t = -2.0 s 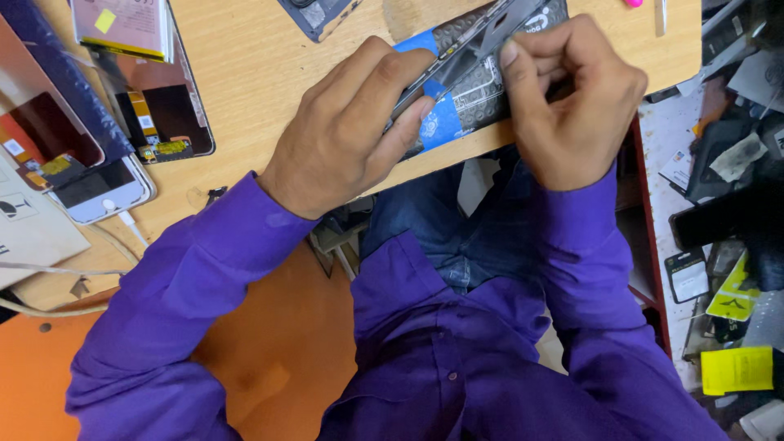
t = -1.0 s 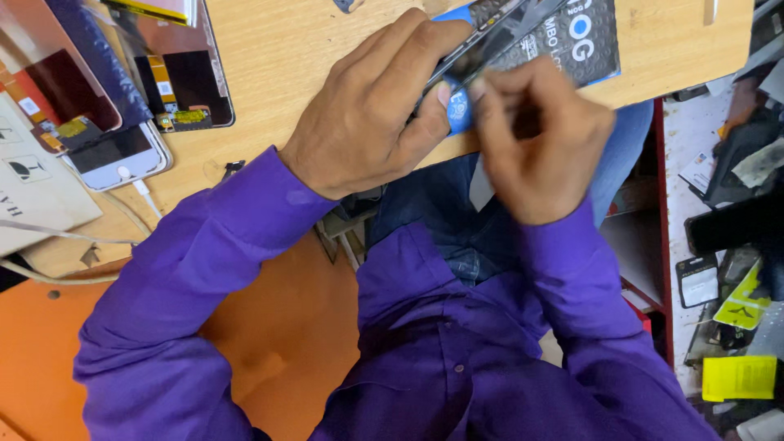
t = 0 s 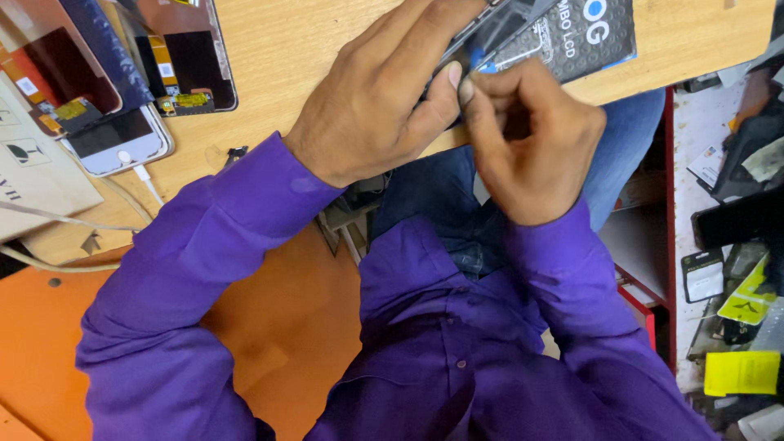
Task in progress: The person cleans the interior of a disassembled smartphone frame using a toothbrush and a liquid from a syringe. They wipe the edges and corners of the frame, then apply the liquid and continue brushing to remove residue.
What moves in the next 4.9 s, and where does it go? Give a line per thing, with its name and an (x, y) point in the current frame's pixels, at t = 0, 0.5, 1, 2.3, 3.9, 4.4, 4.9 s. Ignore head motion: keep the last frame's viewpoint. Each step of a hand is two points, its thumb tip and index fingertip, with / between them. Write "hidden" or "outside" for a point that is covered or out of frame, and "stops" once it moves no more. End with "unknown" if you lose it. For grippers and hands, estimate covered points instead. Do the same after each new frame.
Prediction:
gray smartphone frame: (488, 31) (483, 39) (492, 35) outside outside (516, 3) (512, 10)
small metal scraper blade: (463, 69) (471, 74) hidden outside hidden hidden hidden
left hand: (430, 80)/outside (431, 80)/(468, 5) (437, 73)/outside (471, 67)/(467, 12) (466, 65)/(458, 13) (461, 66)/(456, 17) (454, 62)/(454, 23)
right hand: (483, 73)/(497, 86) (470, 79)/(485, 92) (457, 98)/(462, 106) outside outside unknown

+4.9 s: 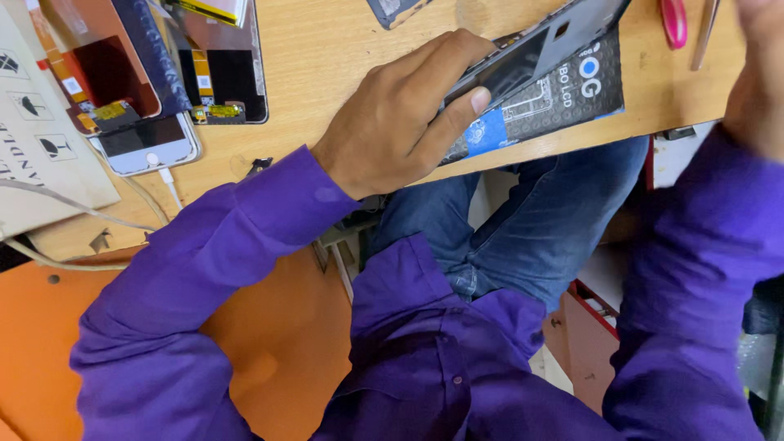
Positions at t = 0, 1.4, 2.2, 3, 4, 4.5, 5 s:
gray smartphone frame: (533, 55) (529, 58) (534, 54) (560, 28) (560, 12) (562, 24) (570, 29)
small metal scraper blade: hidden hidden hidden outside outside outside (641, 28)
small liquid bottle with green nozzle: hidden (546, 109) (643, 55) outside outside outside outside
left hand: (477, 97)/(479, 62) (478, 93)/(482, 62) (474, 91)/(481, 51) (495, 75)/(499, 35) (496, 53)/(500, 19) (498, 56)/(497, 34) (502, 73)/(505, 41)
right hand: (673, 55)/(732, 8) (613, 127)/(560, 108) (684, 82)/(644, 60) outside outside outside (650, 50)/(671, 33)

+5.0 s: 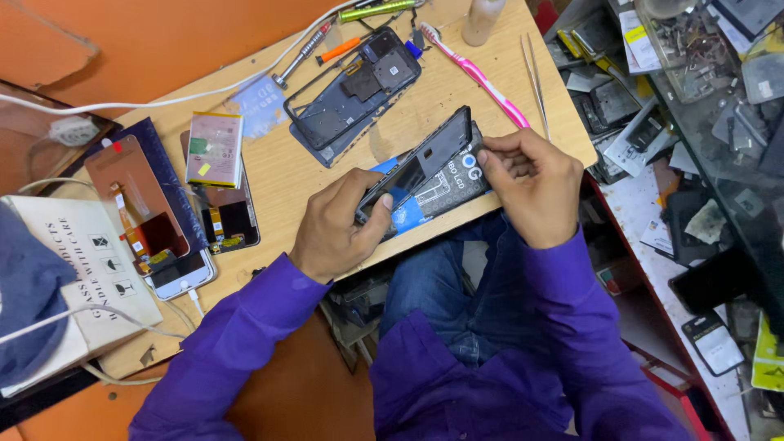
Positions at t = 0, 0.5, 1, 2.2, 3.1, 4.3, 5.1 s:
gray smartphone frame: (416, 165) (412, 169) (411, 170) (403, 170) (397, 173) (391, 170) (398, 171)
small metal scraper blade: (478, 145) (464, 141) (466, 140) (452, 146) (415, 179) (390, 203) (377, 238)
left hand: (387, 199)/(381, 182) (383, 205)/(378, 186) (381, 206)/(378, 185) (378, 207)/(376, 177) (374, 211)/(370, 183) (357, 208)/(364, 188) (354, 201)/(362, 180)
right hand: (484, 156)/(490, 145) (467, 147)/(474, 145) (469, 147)/(476, 148) (456, 148)/(464, 148) (422, 178)/(429, 179) (385, 216)/(393, 218) (373, 230)/(378, 229)

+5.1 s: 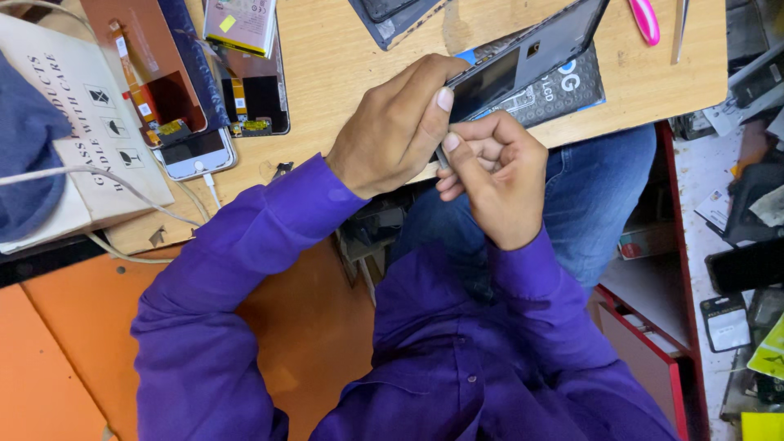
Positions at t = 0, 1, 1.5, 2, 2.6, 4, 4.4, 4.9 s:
small metal scraper blade: (443, 152) (479, 116) (482, 117) (469, 125) (467, 127) (457, 137) (462, 146) (589, 59)
left hand: (445, 93)/(460, 67) (454, 104)/(457, 79) (453, 105)/(459, 77) (457, 105)/(457, 77) (457, 107)/(456, 77) (456, 109)/(456, 78) (460, 107)/(468, 70) (463, 107)/(470, 74)
right hand: (447, 140)/(451, 140) (487, 115)/(497, 117) (485, 119)/(496, 121) (472, 127)/(482, 131) (472, 128)/(482, 133) (458, 138)/(467, 143) (473, 136)/(479, 134) (599, 64)/(612, 53)

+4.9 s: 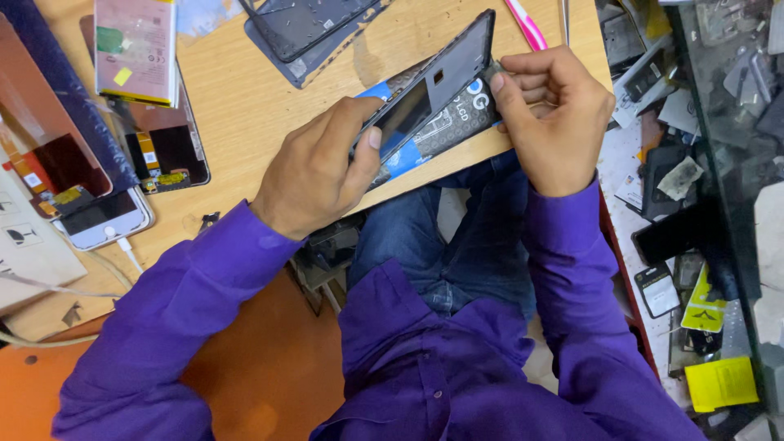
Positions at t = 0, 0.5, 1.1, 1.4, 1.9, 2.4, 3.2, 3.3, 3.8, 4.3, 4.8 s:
small metal scraper blade: (491, 72) (494, 67) (477, 79) (478, 75) (469, 85) (461, 89) (458, 89) (455, 94) (456, 95) (453, 97) (447, 102)
right hand: (500, 76)/(510, 65) (503, 75)/(511, 66) (492, 80)/(499, 79) (483, 83)/(490, 84) (478, 89)/(482, 93) (470, 91)/(478, 94) (466, 94)/(474, 100) (464, 95)/(472, 101) (466, 98)/(473, 106) (461, 97)/(471, 109) (458, 103)/(466, 113)

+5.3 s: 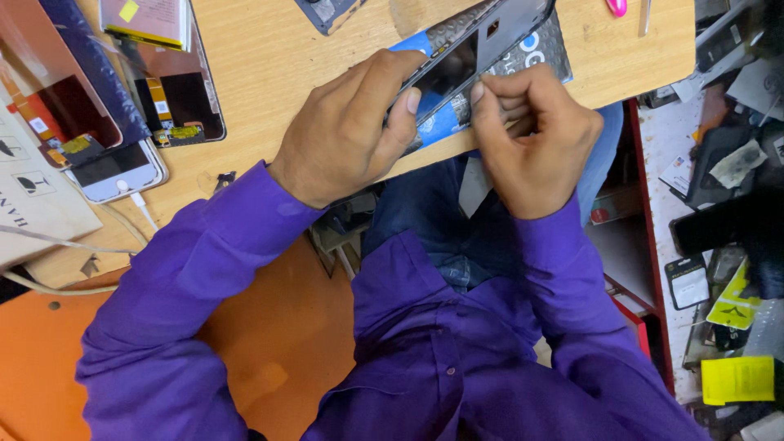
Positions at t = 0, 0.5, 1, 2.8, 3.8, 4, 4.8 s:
gray smartphone frame: (478, 49) (472, 50) (468, 50) (440, 35) (437, 53) (446, 60) (447, 77)
small metal scraper blade: (474, 82) (445, 104) (438, 107) outside hidden hidden hidden
pink and white toothbrush: (617, 7) (617, 7) (617, 7) hidden (413, 186) (462, 156) (504, 127)
left hand: (414, 99)/(413, 63) (410, 101)/(409, 65) (405, 104)/(406, 65) (363, 33)/(377, 33) (378, 72)/(405, 33) (387, 81)/(407, 42) (393, 86)/(412, 60)
right hand: (485, 84)/(495, 89) (445, 109)/(456, 111) (436, 115)/(448, 117) unknown

